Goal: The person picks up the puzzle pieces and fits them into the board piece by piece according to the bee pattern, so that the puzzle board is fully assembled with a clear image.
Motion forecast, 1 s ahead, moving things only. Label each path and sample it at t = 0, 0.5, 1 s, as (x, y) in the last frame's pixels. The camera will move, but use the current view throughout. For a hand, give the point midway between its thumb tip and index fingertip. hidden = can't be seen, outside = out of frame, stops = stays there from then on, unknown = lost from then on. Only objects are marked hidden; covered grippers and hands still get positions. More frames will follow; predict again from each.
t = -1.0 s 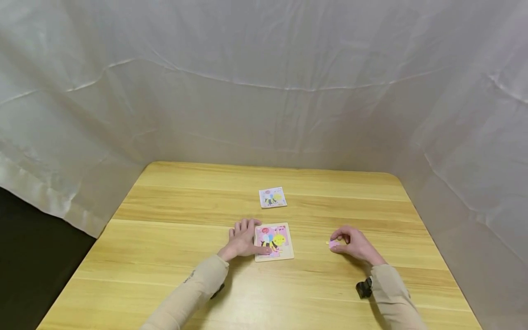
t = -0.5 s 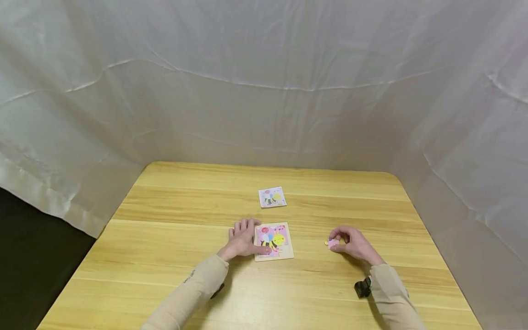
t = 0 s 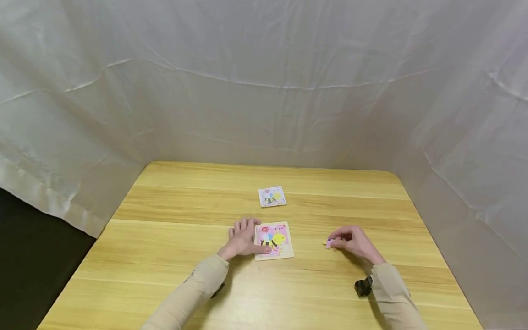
pink and yellow puzzle piece: (330, 244) (322, 238) (313, 235)
right hand: (332, 241) (325, 236) (315, 233)

